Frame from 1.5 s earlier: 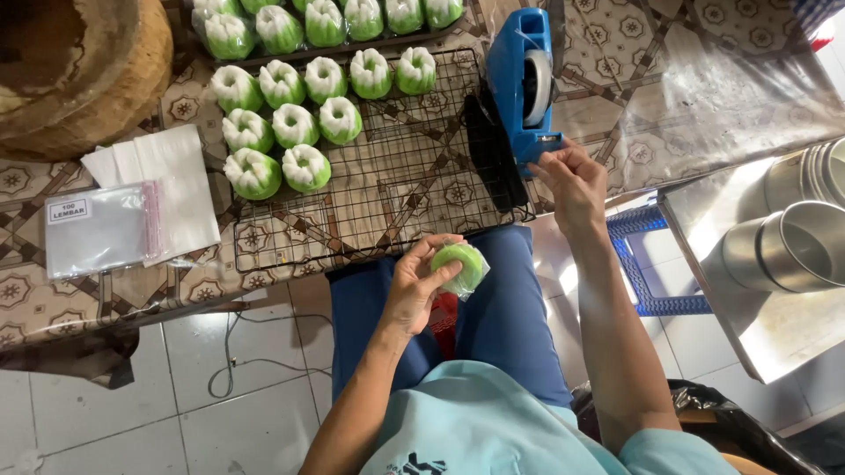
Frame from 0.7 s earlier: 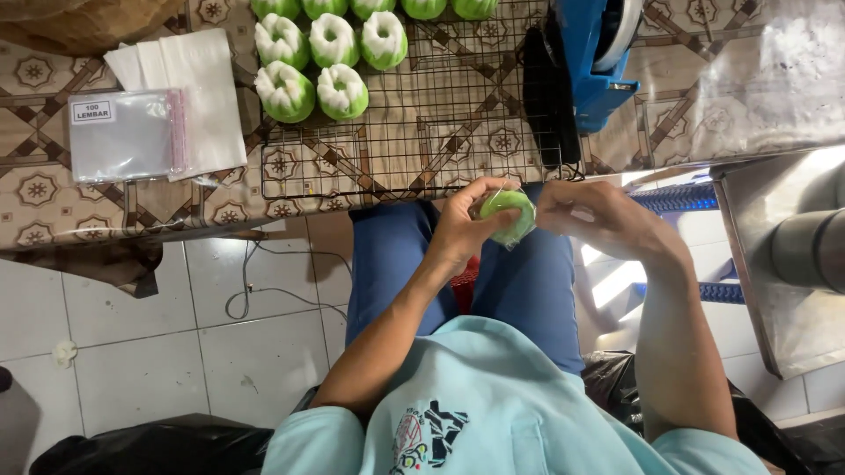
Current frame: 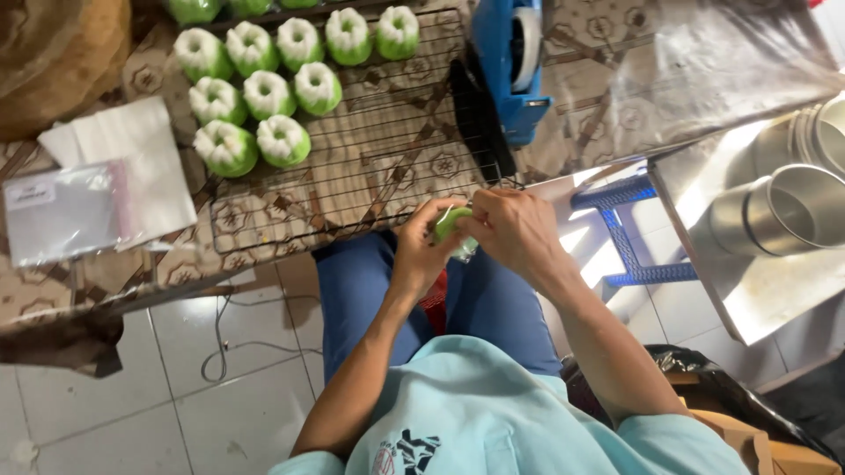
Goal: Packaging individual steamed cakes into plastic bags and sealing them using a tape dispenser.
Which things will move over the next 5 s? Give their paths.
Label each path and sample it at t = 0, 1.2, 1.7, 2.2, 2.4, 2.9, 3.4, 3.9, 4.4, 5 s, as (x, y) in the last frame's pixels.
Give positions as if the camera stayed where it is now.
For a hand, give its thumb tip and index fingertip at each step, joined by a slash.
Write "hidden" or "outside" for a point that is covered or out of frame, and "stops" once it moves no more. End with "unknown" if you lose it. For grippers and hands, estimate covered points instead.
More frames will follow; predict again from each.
left hand: (474, 229)/(465, 203) (464, 231)/(460, 205) (439, 225)/(438, 209) (445, 234)/(440, 216) (442, 236)/(436, 213) (442, 226)/(444, 205) (446, 223)/(447, 202) (445, 233)/(447, 204) (447, 213)/(445, 202) (442, 212)/(445, 207)
right hand: (462, 225)/(487, 224) (546, 119)/(554, 122) (529, 75)/(528, 93) (541, 98)/(540, 105) (541, 121)/(538, 128) (541, 131)/(540, 142) (478, 229)/(463, 209) (462, 225)/(455, 192) (461, 233)/(456, 190) (456, 231)/(476, 191)

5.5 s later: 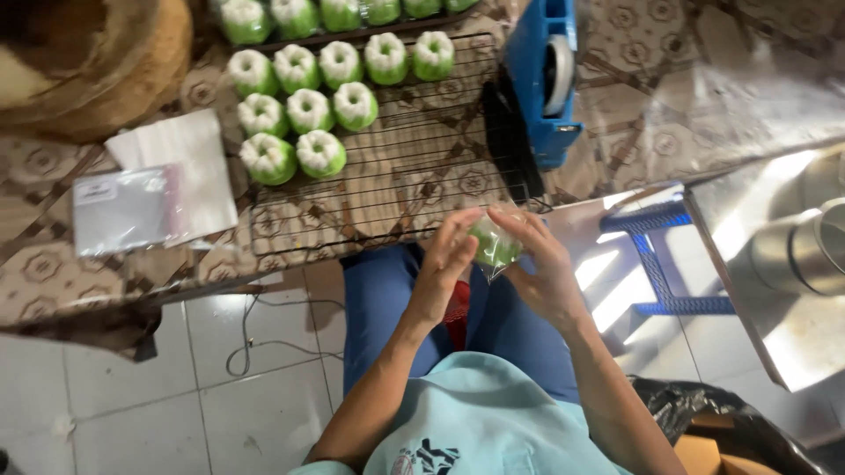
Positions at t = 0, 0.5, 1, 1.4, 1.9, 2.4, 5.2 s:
wrapped green and white steamed cake: (494, 243) (453, 221) (401, 157) (381, 153) (384, 145) (371, 147) outside
left hand: (480, 237)/(483, 206) (460, 243)/(439, 201) (406, 177)/(404, 135) (383, 174)/(381, 126) (385, 164)/(384, 119) (374, 166)/(371, 128) outside
right hand: (495, 262)/(492, 210) (509, 251)/(519, 193) (528, 247)/(537, 217) (523, 249)/(532, 218) stops

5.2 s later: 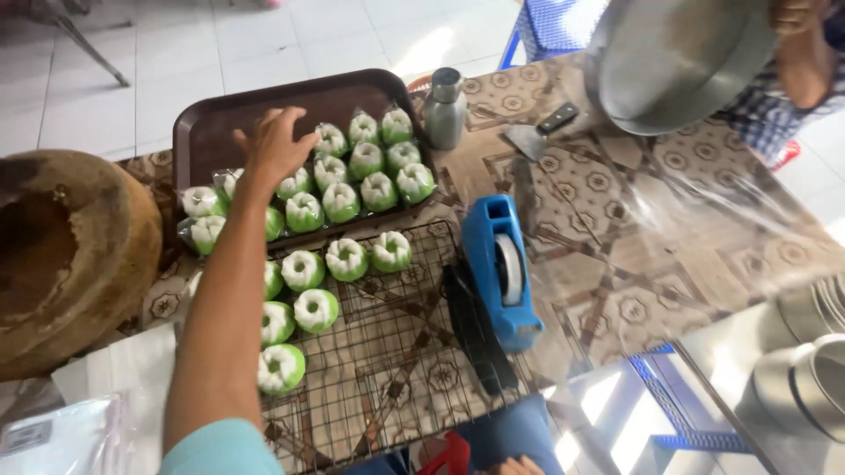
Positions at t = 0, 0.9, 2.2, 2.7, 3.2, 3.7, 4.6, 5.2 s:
clear plastic bag: hidden hidden hidden hidden hidden hidden (108, 462) (133, 444)
left hand: (314, 135)/(300, 111) outside (120, 453)/(105, 450) (96, 470)/(103, 467) (72, 460)/(70, 463) (47, 452)/outside (119, 460)/(72, 452) (134, 450)/(124, 443)

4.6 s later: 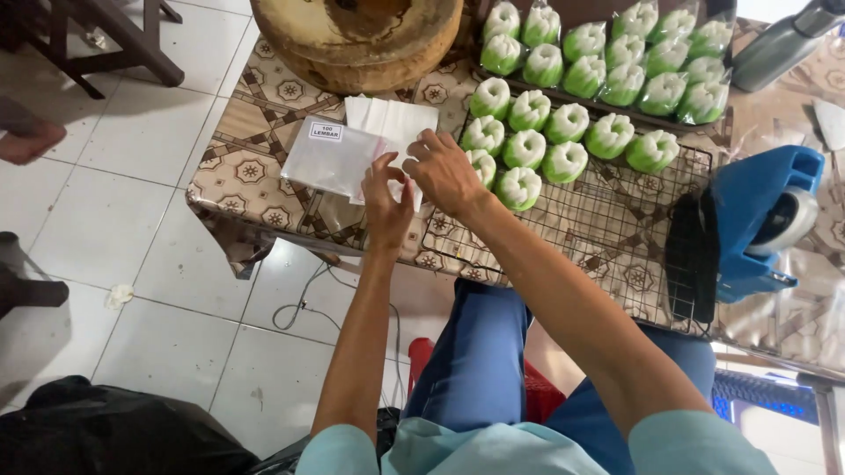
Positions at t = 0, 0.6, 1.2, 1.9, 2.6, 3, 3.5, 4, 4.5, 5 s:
clear plastic bag: (400, 178) (547, 152) (669, 259) (697, 313) (691, 321) (697, 314) (692, 308) (690, 300) (667, 297) (664, 316)
left hand: (408, 181)/(398, 153) (398, 185)/(401, 175) (638, 291)/(630, 251) (671, 300)/(653, 315) (653, 282)/(643, 301) (657, 302)/(659, 298) (659, 296)/(641, 303) (628, 275)/(658, 264) (614, 270)/(651, 269) (633, 277)/(628, 246)
right hand: (420, 172)/(415, 174) (568, 142)/(559, 136) (726, 286)/(716, 283) (757, 363)/(747, 336) (699, 355)/(698, 354) (711, 350)/(697, 332) (690, 365)/(671, 343) (690, 352)/(661, 337) (641, 345)/(646, 309) (617, 338)/(606, 312)

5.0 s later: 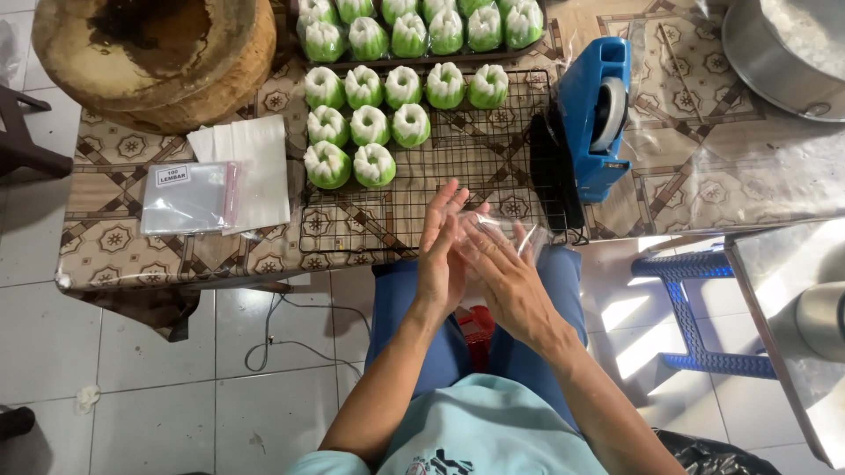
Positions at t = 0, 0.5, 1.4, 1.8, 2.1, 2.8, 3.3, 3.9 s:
clear plastic bag: (502, 235) (498, 249) (506, 252) (499, 245) (488, 239) (471, 238) (463, 245) (439, 232)
left hand: (450, 210)/(455, 182) (445, 209)/(457, 207) (464, 223)/(464, 218) (452, 218)/(459, 222) (438, 214)/(448, 220) (410, 208)/(421, 214) (402, 208)/(412, 214) (382, 208)/(390, 213)
right hand: (472, 270)/(459, 249) (478, 273)/(453, 240) (469, 278)/(451, 234) (470, 274)/(448, 248) (476, 274)/(440, 248) (461, 277)/(432, 247) (461, 281)/(429, 263) (443, 293)/(429, 261)

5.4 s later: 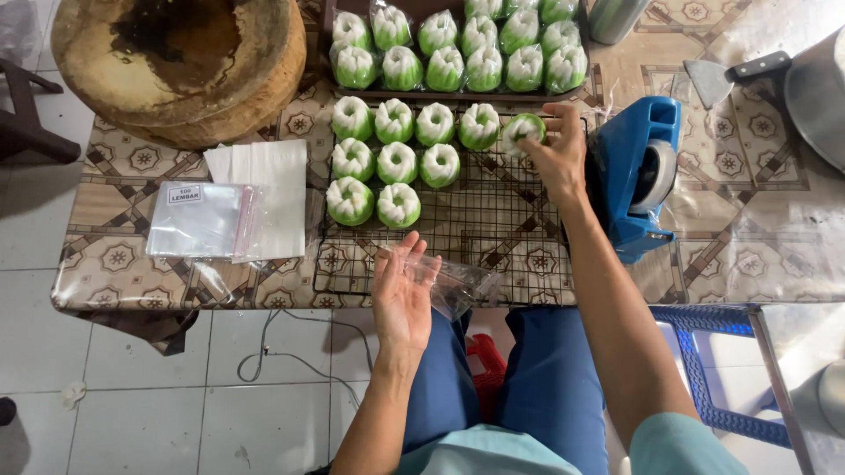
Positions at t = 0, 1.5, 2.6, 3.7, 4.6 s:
clear plastic bag: (445, 278) (496, 316) (491, 318) (543, 312) (554, 300)
green and white steamed cake: (523, 133) (515, 317) (495, 322) (539, 308) (548, 293)
left hand: (390, 250)/(395, 256) (453, 308)/(462, 301) (465, 294)/(470, 295) (542, 354)/(509, 286) (532, 327)/(525, 333)
right hand: (523, 141)/(548, 105) (541, 328)/(543, 310) (499, 343)/(503, 303) (554, 344)/(530, 301) (568, 331)/(546, 286)

